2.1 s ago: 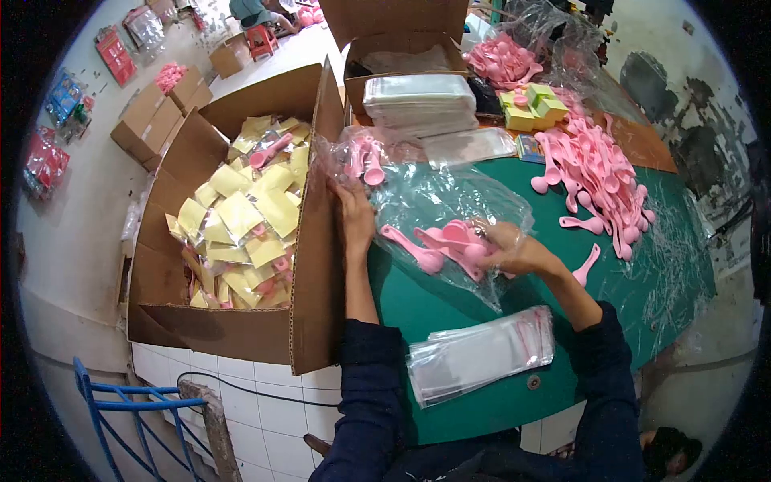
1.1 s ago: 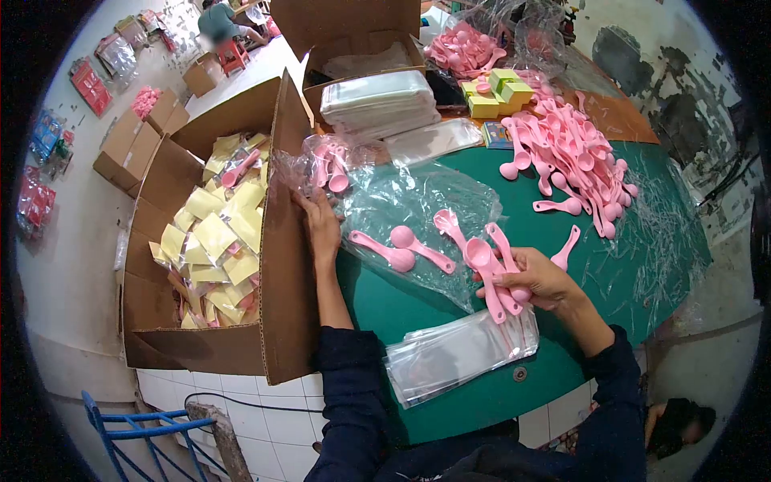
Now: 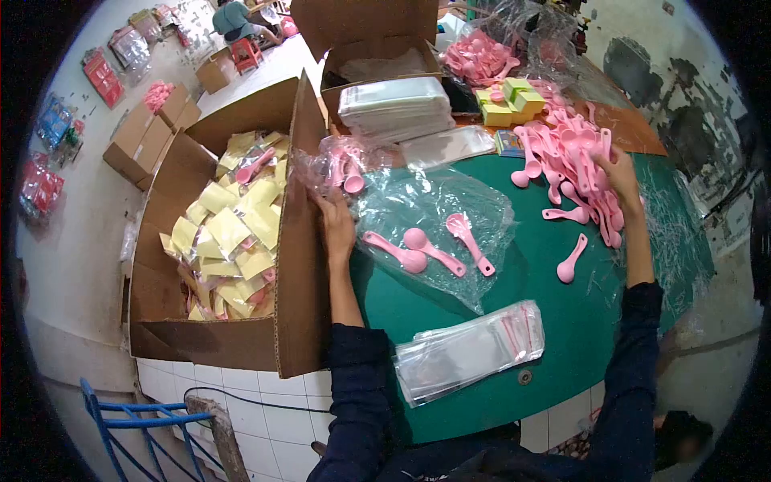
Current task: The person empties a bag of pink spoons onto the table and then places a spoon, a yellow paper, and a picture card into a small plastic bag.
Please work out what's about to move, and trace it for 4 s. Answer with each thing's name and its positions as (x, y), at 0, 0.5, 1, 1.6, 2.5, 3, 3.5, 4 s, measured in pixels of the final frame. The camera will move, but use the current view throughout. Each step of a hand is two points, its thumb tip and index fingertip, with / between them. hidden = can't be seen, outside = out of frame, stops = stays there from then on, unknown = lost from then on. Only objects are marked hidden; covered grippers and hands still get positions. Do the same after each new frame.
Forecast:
large clear plastic bag: (418, 219) (406, 216) (412, 216) (409, 213) (416, 214) (413, 218) (399, 206) (411, 217)
handful of pink spoons: (431, 249) (423, 244) (385, 231) (353, 193) (607, 162) hidden hidden hidden
handful of pink spoons: (345, 166) (345, 166) (345, 166) (345, 166) (345, 166) (345, 166) (345, 158) (519, 270)
right hand: (586, 165)/(586, 162) (454, 243)/(452, 209) (403, 251)/(402, 221) (369, 195)/(360, 177) (602, 165)/(597, 155) (509, 260)/(495, 259) (342, 175)/(325, 165) (544, 289)/(513, 281)

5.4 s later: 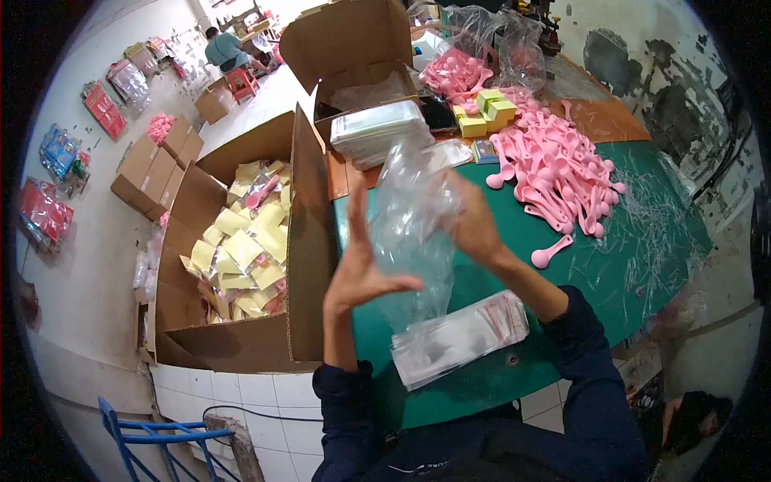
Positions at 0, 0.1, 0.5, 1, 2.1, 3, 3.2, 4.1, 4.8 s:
large clear plastic bag: (412, 229) (411, 251) (396, 287) (644, 84) hidden hidden hidden hidden hidden
large pile of pink spoons: (557, 169) (557, 169) (557, 169) (557, 169) (557, 169) (557, 169) (557, 169) (556, 188) (578, 189)
left hand: (422, 267)/(362, 179) (437, 284)/(387, 204) (401, 286)/(372, 254) (371, 374)/(351, 354) (374, 363)/(359, 347) (377, 365)/(363, 350) (378, 365)/(364, 348) (380, 364)/(370, 351) (373, 365)/(372, 356)
right hand: (424, 213)/(425, 186) (405, 258)/(399, 228) (424, 325)/(399, 306) (633, 117)/(643, 76) (553, 118)/(551, 117) (567, 123)/(569, 121) (558, 120)/(564, 127) (537, 153)/(535, 148) (524, 205)/(522, 182)

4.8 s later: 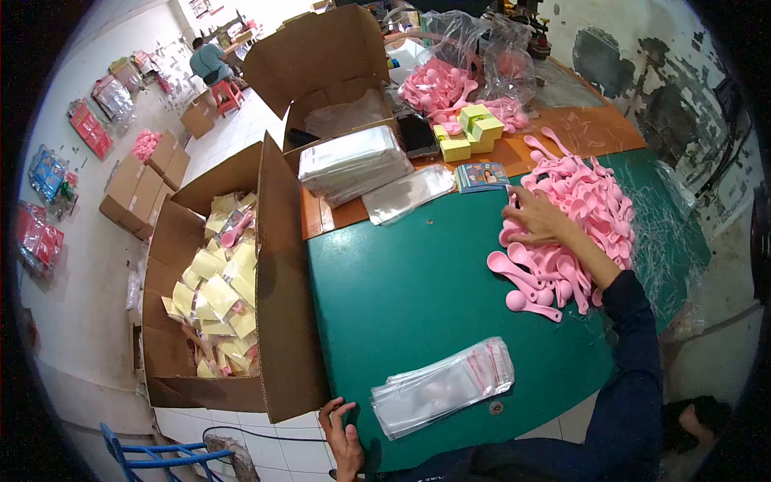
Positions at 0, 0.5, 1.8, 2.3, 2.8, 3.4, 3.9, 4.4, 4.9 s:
large pile of pink spoons: (573, 227) (579, 234) (590, 232) (590, 232) (587, 247) stops
stack of picture cards: (481, 177) (481, 177) (469, 184) (461, 212) (468, 216) stops
small clear plastic bag: hidden hidden hidden hidden hidden (443, 385) (410, 351) (403, 337) (394, 323)
small clear plastic bag: hidden hidden hidden hidden hidden hidden (435, 348) (440, 336) (434, 328)
pink plastic spoon: hidden hidden hidden hidden hidden (552, 307) (464, 321) (444, 282) (453, 293)
left hand: (351, 423)/(352, 408) (350, 425)/(354, 409) (342, 422)/(348, 406) (347, 425)/(352, 408) (406, 408)/(398, 387) (455, 358)/(452, 349) (420, 308)/(421, 305) (410, 298)/(408, 284) (395, 285)/(392, 272)
right hand: (512, 242)/(510, 215) (518, 192)/(527, 182) (469, 205)/(462, 169) (459, 233)/(459, 197) (520, 312)/(511, 286) (553, 303)/(557, 298) (470, 303)/(470, 296) (463, 262)/(459, 257) (458, 269)/(458, 266)

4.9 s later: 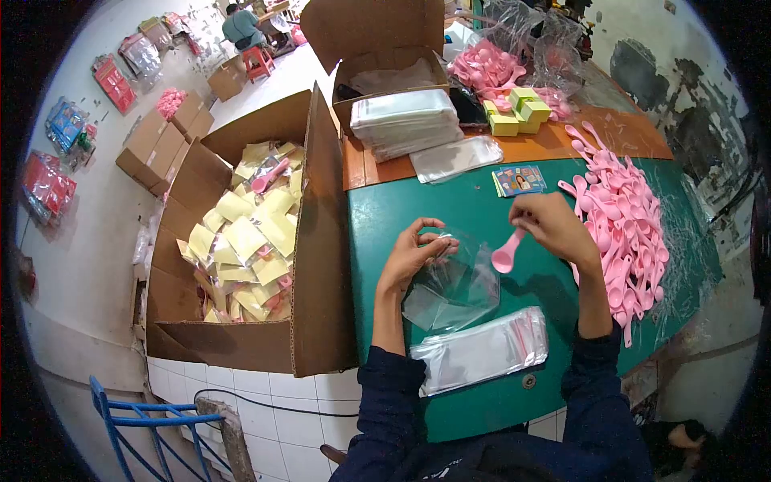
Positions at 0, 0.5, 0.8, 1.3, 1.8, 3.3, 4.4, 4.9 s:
small clear plastic bag: (440, 280) (424, 270) (438, 274) (450, 268) (453, 236) (465, 292) (492, 240) (468, 254)
small clear plastic bag: (470, 295) (490, 294) stops
pink plastic spoon: (508, 249) (489, 269) (477, 209) (457, 246) (438, 265) (433, 305) hidden hidden
picture card with yellow back: hidden hidden hidden hidden hidden (495, 280) (483, 229) (469, 230)
left hand: (446, 238)/(443, 226) (424, 226)/(421, 215) (446, 237)/(443, 222) (448, 228)/(456, 219) (442, 220)/(459, 225) (470, 277)/(467, 282) (450, 274)/(440, 252) (455, 288)/(447, 263)
right hand: (516, 225)/(516, 223) (497, 243)/(496, 240) (506, 189)/(506, 187) (471, 215)/(475, 199) (500, 168)/(490, 178) (511, 270)/(515, 259) (500, 247)/(502, 232) (472, 299)/(470, 283)

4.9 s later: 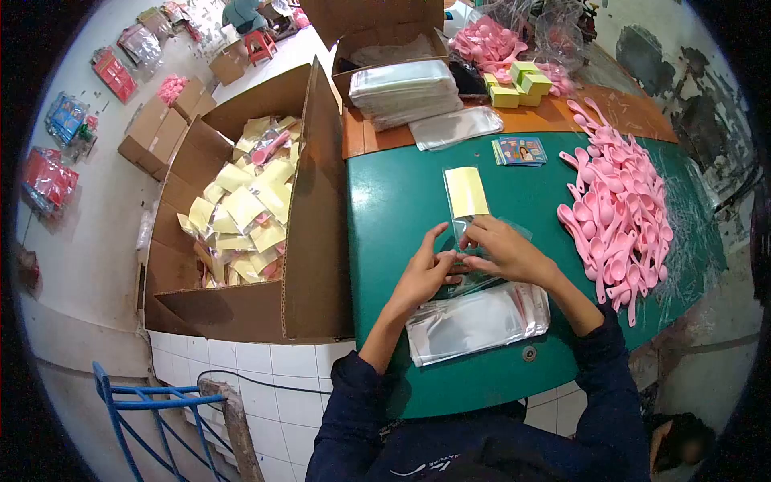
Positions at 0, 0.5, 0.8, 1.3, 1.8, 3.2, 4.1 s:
small clear plastic bag: (466, 217) (466, 218) (464, 224) (460, 219) (463, 215) (417, 180) (410, 173)
small clear plastic bag: (496, 255) (496, 255) (496, 255) (496, 255) (496, 255) (496, 255) (471, 238)
pink plastic spoon: hidden hidden hidden (471, 232) (477, 229) (421, 201) (404, 192)
pink plastic spoon: hidden hidden hidden hidden hidden (574, 221) (537, 194)
picture card with yellow back: (466, 192) (467, 194) (465, 205) (458, 204) (461, 206) (418, 175) (414, 168)
left hand: (453, 252)/(445, 227) (451, 244)/(447, 227) (455, 248)/(450, 220) (455, 243)/(465, 239) (447, 252)/(447, 235) (435, 220)/(420, 198) (470, 231)/(472, 238)
right hand: (470, 263)/(467, 246) (468, 263)/(475, 251) (468, 273)/(471, 264) (636, 156)/(636, 133) (487, 244)/(493, 232) (574, 228)/(583, 220) (554, 212)/(551, 192)

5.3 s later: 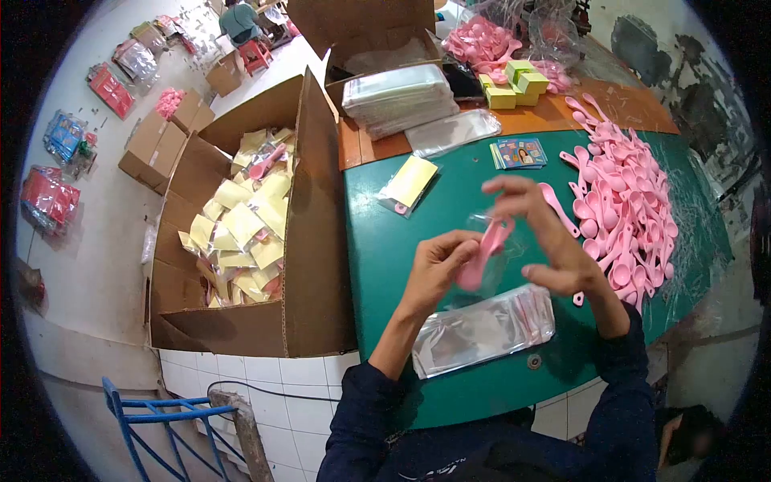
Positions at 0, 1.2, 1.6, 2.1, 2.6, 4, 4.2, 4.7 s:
small clear plastic bag: (484, 255) (460, 221) (454, 219) (450, 232) (454, 237) (459, 235) (467, 223) (487, 268)
pink plastic spoon: (481, 255) (449, 244) (442, 243) (438, 249) (440, 255) (448, 253) (464, 235) (479, 271)
picture card with yellow back: hidden (520, 154) (503, 149) (502, 159) (492, 191) (472, 228) (470, 213) (474, 252)
left hand: (478, 244)/(489, 241) (450, 194)/(469, 201) (445, 192)/(464, 198) (452, 198)/(468, 203) (456, 207)/(465, 217) (465, 208)/(461, 180) (451, 226)/(455, 191) (459, 269)/(441, 222)
right hand: (524, 256)/(499, 231) (532, 152)/(541, 144) (520, 139)/(516, 127) (518, 139)/(513, 131) (503, 169)/(498, 161) (489, 219)/(496, 208) (494, 197)/(500, 190) (505, 248)/(507, 245)

